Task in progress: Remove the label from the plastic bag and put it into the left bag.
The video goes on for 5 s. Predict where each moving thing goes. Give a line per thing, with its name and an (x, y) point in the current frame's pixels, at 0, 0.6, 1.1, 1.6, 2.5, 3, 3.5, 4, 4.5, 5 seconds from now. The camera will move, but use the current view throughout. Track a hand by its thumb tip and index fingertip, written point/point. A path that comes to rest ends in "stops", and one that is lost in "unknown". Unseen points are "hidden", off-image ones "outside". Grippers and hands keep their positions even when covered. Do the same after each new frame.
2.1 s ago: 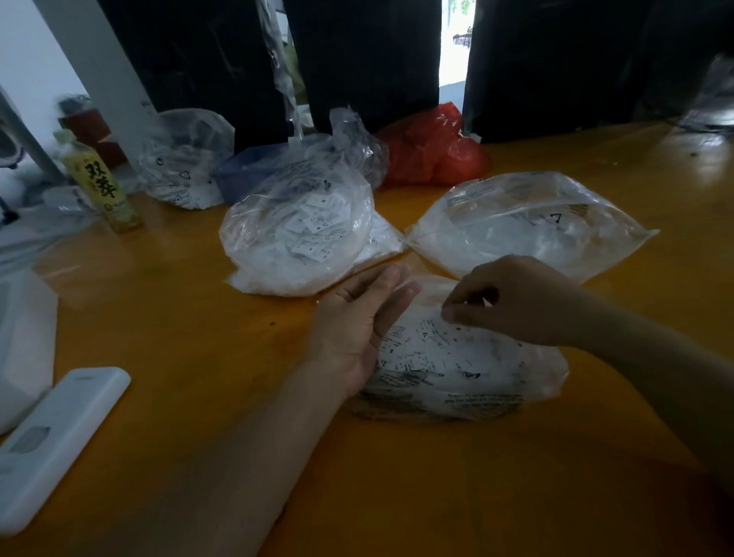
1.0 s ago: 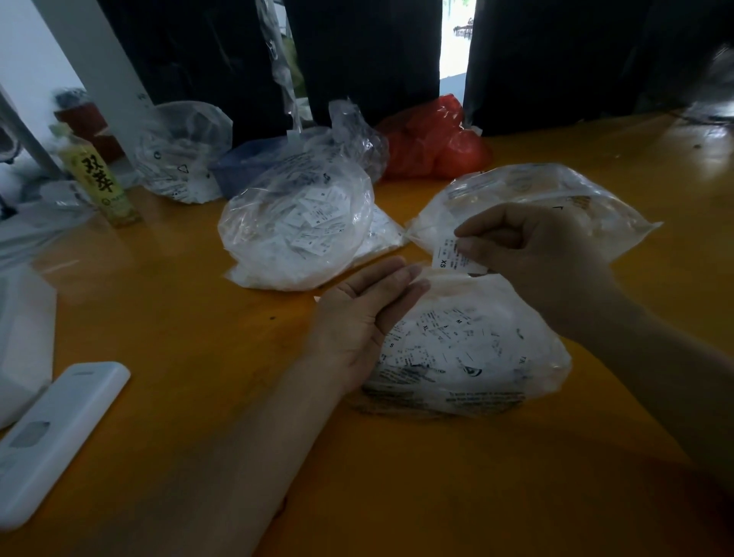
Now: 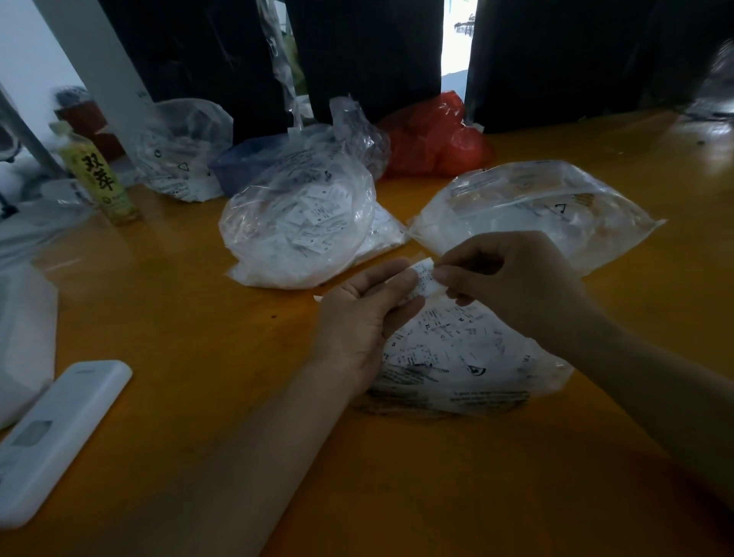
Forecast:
white printed label: (422, 279) (412, 257) hidden hidden hidden hidden hidden hidden hidden hidden
small clear plastic sleeve: (415, 283) (412, 258) hidden hidden hidden hidden hidden hidden hidden hidden
small clear plastic sleeve: hidden hidden hidden hidden (474, 242) (435, 275) (416, 269) (442, 292) (409, 256) (395, 258)
left hand: (414, 277)/(410, 266) (402, 264)/(405, 231) (317, 218)/(327, 201) (317, 211)/(329, 188) (410, 266)/(422, 255) (430, 284)/(434, 272) (411, 270)/(431, 281) (435, 291)/(445, 306) (398, 268)/(395, 266) (386, 265)/(390, 251)
right hand: (437, 270)/(440, 269) (460, 240)/(458, 229) (518, 240)/(521, 229) (535, 228)/(535, 228) (487, 228)/(486, 230) (463, 245)/(466, 261) (547, 222)/(578, 237) (448, 278)/(448, 277) (457, 250)/(464, 268) (442, 282)/(446, 286)

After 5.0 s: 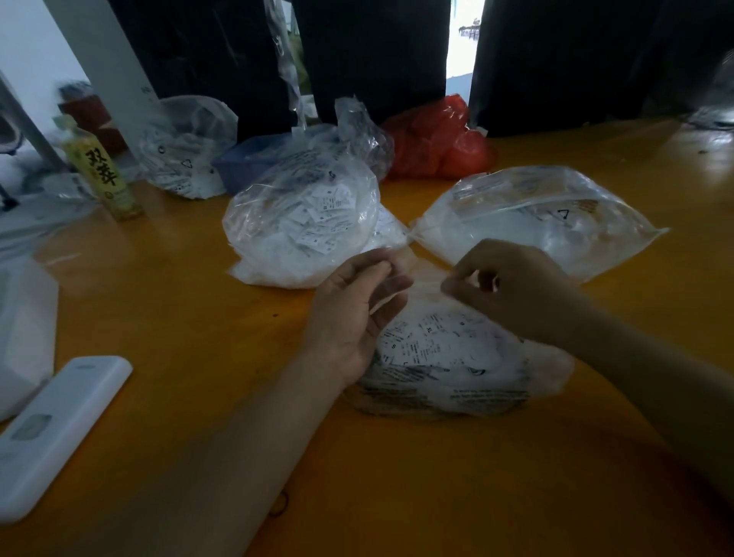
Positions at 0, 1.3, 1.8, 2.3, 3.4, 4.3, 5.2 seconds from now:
white printed label: hidden hidden hidden hidden (473, 262) (469, 270) (454, 288)
small clear plastic sleeve: (398, 260) (405, 261) (409, 267) (409, 266) (429, 282) (435, 289) (435, 293)
left hand: (389, 266)/(394, 253) (399, 275)/(399, 262) (401, 266)/(409, 261) (401, 262)/(412, 262) (429, 286)/(432, 272) (428, 290)/(435, 276) (430, 281)/(438, 275)
right hand: (445, 284)/(448, 289) (461, 259)/(458, 260) (460, 330)/(452, 322) (459, 336)/(457, 328) (481, 257)/(475, 245) (477, 266)/(462, 240) (461, 287)/(451, 246)

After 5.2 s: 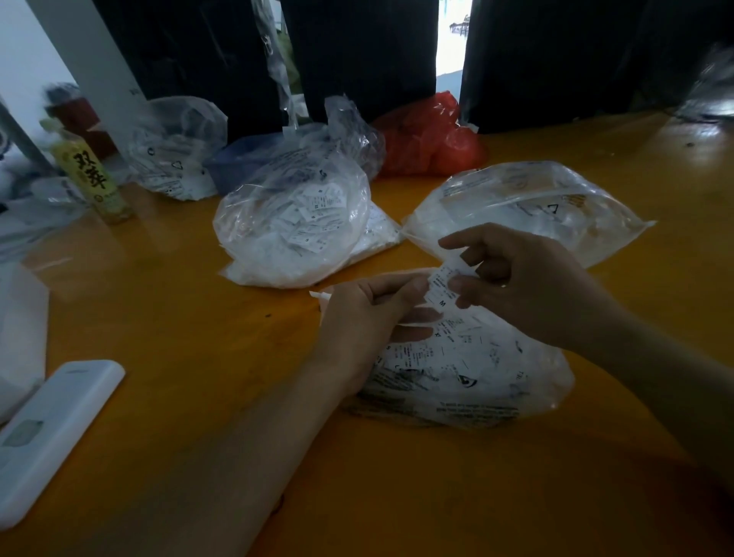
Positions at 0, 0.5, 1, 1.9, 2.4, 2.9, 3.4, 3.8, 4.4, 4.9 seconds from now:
white printed label: (445, 284) (430, 284) (426, 285) hidden hidden hidden hidden hidden hidden hidden
small clear plastic sleeve: hidden hidden hidden hidden hidden hidden (514, 213) (498, 207) (428, 283) (398, 261)
left hand: (421, 278)/(429, 271) (416, 269)/(422, 267) (422, 270)/(425, 261) (332, 233)/(348, 216) (338, 226)/(348, 213) (330, 216)/(335, 190) (340, 206)/(337, 204) (334, 195)/(327, 174) (416, 289)/(417, 275) (392, 264)/(394, 258)
right hand: (452, 283)/(441, 242) (453, 275)/(455, 264) (447, 274)/(447, 269) (525, 235)/(528, 237) (518, 245)/(516, 247) (488, 258)/(484, 244) (530, 211)/(525, 214) (519, 203)/(505, 203) (443, 272)/(440, 236) (438, 328)/(447, 322)

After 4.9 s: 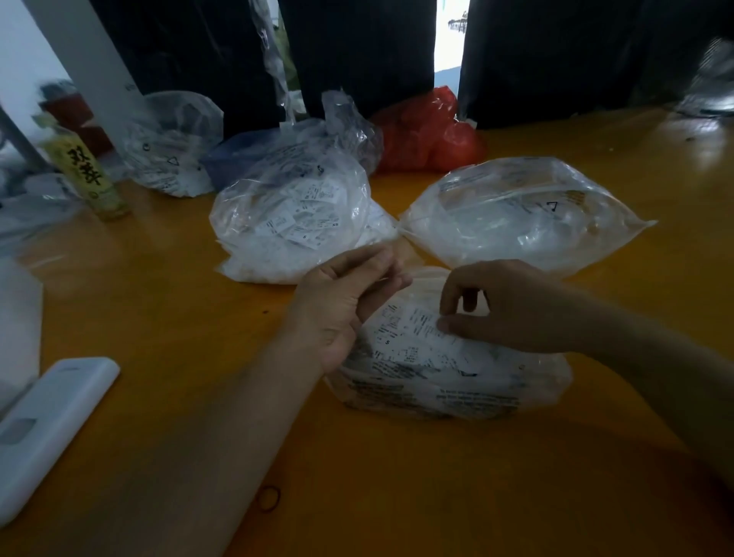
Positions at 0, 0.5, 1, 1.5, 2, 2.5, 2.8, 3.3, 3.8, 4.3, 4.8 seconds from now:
white printed label: hidden (463, 228) (453, 244) (452, 269) (449, 270) (450, 275) (449, 279) (470, 263) (462, 264) (453, 242) (446, 255)
small clear plastic sleeve: (396, 256) (408, 267) (414, 271) (417, 278) (414, 282) (417, 283) (417, 287) (413, 284) (406, 278) stops
left hand: (390, 259)/(392, 253) (400, 267)/(401, 261) (404, 268)/(409, 265) (416, 272)/(423, 266) (416, 270)/(417, 265) (420, 274)/(415, 261) (420, 277)/(413, 264) (422, 276)/(415, 271) (404, 272)/(404, 269) (404, 258)/(413, 264) (411, 260)/(417, 264)
right hand: (437, 323)/(445, 317) (483, 216)/(481, 211) (473, 235)/(467, 226) (452, 260)/(438, 242) (451, 261)/(450, 248) (451, 268)/(451, 257) (448, 266)/(445, 257) (491, 256)/(485, 241) (481, 254)/(473, 242) (469, 238)/(463, 218) (458, 252)/(451, 233)

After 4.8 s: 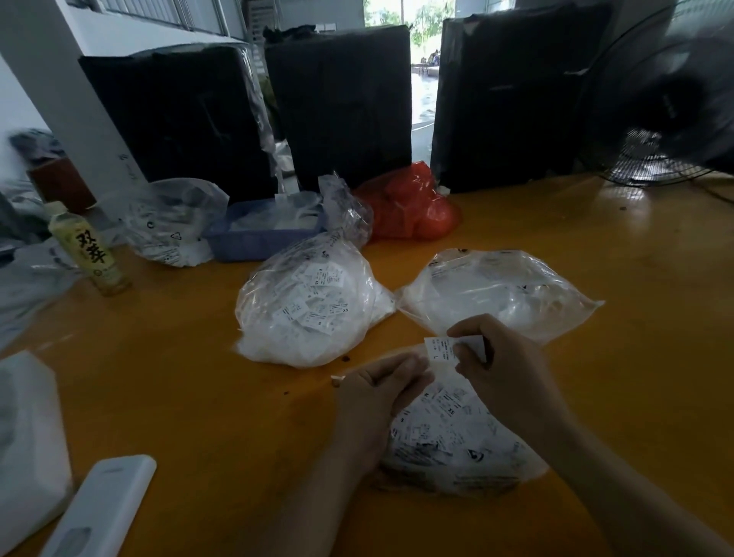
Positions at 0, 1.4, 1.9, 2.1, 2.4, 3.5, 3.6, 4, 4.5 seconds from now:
white printed label: (448, 349) (426, 371) (416, 360) (398, 334) hidden hidden hidden hidden hidden
small clear plastic sleeve: (417, 364) (418, 377) (412, 364) (399, 335) hidden hidden hidden hidden hidden
left hand: (422, 357)/(423, 352) (417, 358)/(415, 353) (419, 357)/(420, 338) (397, 334)/(399, 303) (316, 278)/(320, 264) (328, 269)/(321, 261) (338, 263)/(338, 260) (414, 320)/(426, 322) (444, 324)/(426, 294)
right hand: (457, 345)/(451, 331) (445, 358)/(448, 351) (444, 354)/(441, 345) (447, 340)/(439, 328) (480, 292)/(468, 287) (481, 313)/(479, 314) (483, 305)/(481, 309) (496, 303)/(495, 303) (468, 305)/(465, 309)

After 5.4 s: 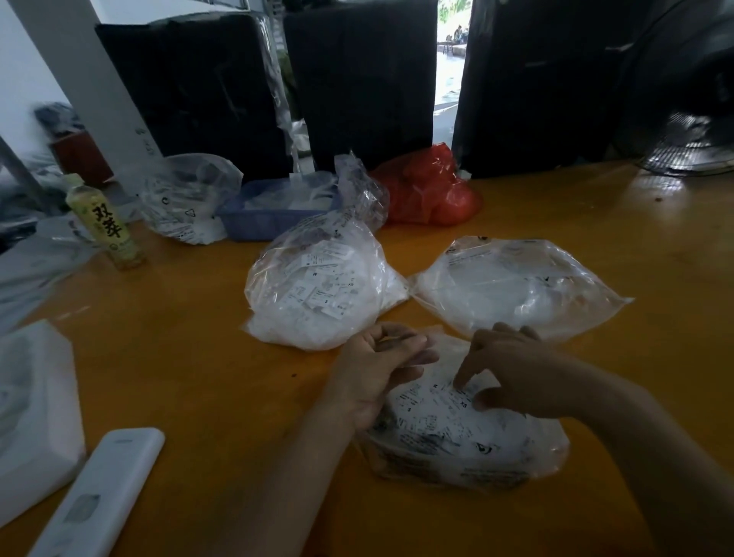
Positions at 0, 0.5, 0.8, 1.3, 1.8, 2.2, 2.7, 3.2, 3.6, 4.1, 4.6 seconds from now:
white printed label: hidden hidden hidden hidden (468, 308) (466, 314) (454, 332) (433, 348) (422, 358) (409, 308) hidden
small clear plastic sleeve: (428, 339) (425, 337) (420, 337) (422, 342) (426, 345) (430, 348) (430, 347) (425, 353) (419, 358) (409, 310) hidden
left hand: (426, 339)/(414, 330) (423, 343)/(422, 327) (416, 336)/(422, 336) (417, 345)/(424, 333) (419, 346)/(425, 334) (423, 347)/(431, 332) (421, 344)/(428, 330) (423, 338)/(429, 325) (423, 333)/(426, 319) (402, 311)/(408, 278) (329, 282)/(337, 258)
right hand: (464, 397)/(448, 377) (458, 391)/(445, 378) (461, 374)/(461, 376) (455, 383)/(447, 380) (478, 310)/(476, 297) (458, 323)/(461, 314) (457, 326)/(456, 335) (449, 337)/(448, 327) (438, 337)/(441, 337) (476, 303)/(469, 301) (517, 311)/(506, 306)

